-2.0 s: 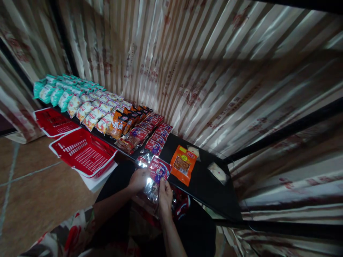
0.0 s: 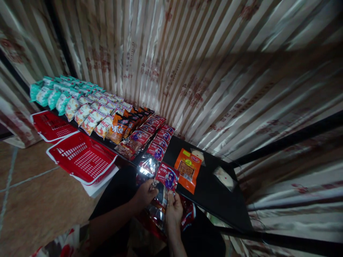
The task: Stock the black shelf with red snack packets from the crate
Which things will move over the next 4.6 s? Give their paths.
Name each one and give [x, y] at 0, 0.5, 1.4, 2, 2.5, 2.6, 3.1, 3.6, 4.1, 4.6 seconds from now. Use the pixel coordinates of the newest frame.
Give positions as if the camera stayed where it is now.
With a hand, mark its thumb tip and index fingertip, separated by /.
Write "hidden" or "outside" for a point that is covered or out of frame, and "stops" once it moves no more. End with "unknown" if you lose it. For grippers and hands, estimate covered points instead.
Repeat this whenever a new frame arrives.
red and clear snack packet: [160, 190] [153, 183] [148, 182] [153, 181] [158, 182] [158, 180] [154, 167] [151, 172] [149, 175] [151, 169]
left hand: [158, 190]/[159, 188] [148, 182]/[150, 176] [142, 189]/[141, 176] [146, 186]/[145, 169] [153, 188]/[152, 170] [153, 184]/[152, 167] [148, 169]/[149, 160] [143, 172]/[146, 163] [141, 176]/[144, 167] [145, 170]/[146, 162]
right hand: [170, 192]/[167, 190] [162, 183]/[162, 180] [157, 187]/[156, 182] [161, 184]/[166, 176] [167, 186]/[171, 178] [166, 184]/[170, 175] [160, 168]/[163, 162] [157, 170]/[160, 163] [155, 174]/[159, 166] [158, 167]/[161, 162]

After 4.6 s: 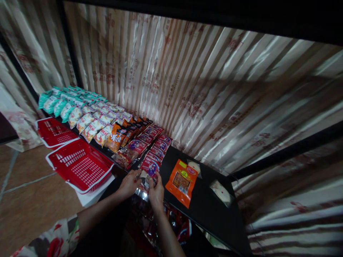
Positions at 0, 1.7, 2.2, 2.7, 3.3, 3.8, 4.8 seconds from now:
red and clear snack packet: [146, 179] [151, 164] [151, 164] [151, 164] [151, 164] hidden hidden
red and clear snack packet: hidden [134, 199] [138, 196] [139, 189] [147, 190] [147, 174] [148, 169]
right hand: [152, 177]/[156, 172] [146, 192]/[142, 184] [150, 187]/[147, 181] [149, 189]/[147, 184] [157, 185]/[159, 180] [156, 167]/[158, 165] [154, 162]/[157, 160]

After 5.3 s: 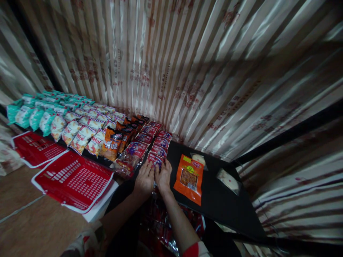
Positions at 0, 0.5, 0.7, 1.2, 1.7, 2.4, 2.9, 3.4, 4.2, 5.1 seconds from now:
red and clear snack packet: [153, 171] [154, 169] [154, 169] [154, 169] [154, 169] [155, 171] [155, 171] [156, 168] [155, 170] [152, 164]
right hand: [158, 165]/[160, 160] [159, 163]/[160, 158] [159, 163]/[160, 159] [158, 164]/[160, 160] [160, 166]/[161, 160] [161, 177]/[163, 169] [162, 175]/[163, 167] [164, 169]/[162, 164] [162, 166]/[160, 160] [159, 160]/[158, 156]

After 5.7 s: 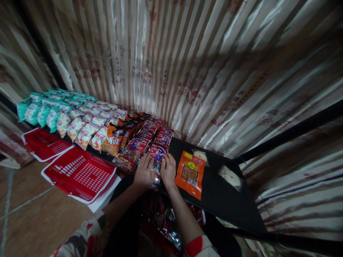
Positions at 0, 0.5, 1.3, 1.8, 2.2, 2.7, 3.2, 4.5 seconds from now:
left hand: [154, 170]/[154, 160] [153, 198]/[158, 188] [159, 218]/[161, 205] [157, 213]/[158, 201] [161, 213]/[165, 208] [166, 204]/[165, 209] [164, 205]/[160, 210] [176, 227]/[177, 224]
right hand: [164, 160]/[163, 155] [166, 169]/[164, 163] [175, 211]/[170, 203] [176, 206]/[173, 197] [177, 200]/[172, 200] [172, 207]/[167, 206] [165, 223]/[159, 218] [183, 223]/[181, 216]

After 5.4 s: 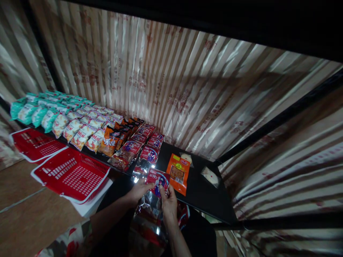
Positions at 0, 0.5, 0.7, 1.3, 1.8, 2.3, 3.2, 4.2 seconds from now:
red and clear snack packet: [153, 194] [148, 180] [149, 175] [150, 159] [152, 152] stops
left hand: [156, 183]/[156, 182] [152, 169]/[151, 170] [152, 166]/[151, 165] [147, 167]/[148, 156] [150, 165]/[150, 157] stops

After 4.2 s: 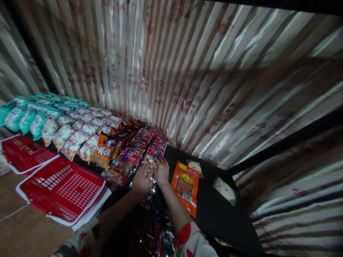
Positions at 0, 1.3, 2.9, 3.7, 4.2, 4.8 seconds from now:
red and clear snack packet: hidden hidden hidden [158, 244] [163, 253] [165, 240]
left hand: [152, 179]/[153, 169] [167, 239]/[171, 236] [152, 227]/[154, 214] [148, 236]/[155, 232] [152, 232]/[158, 232] [154, 207]/[157, 201]
right hand: [155, 163]/[154, 159] [171, 220]/[163, 211] [164, 232]/[162, 214] [162, 236]/[161, 229] [166, 247]/[163, 236] [172, 232]/[166, 223]

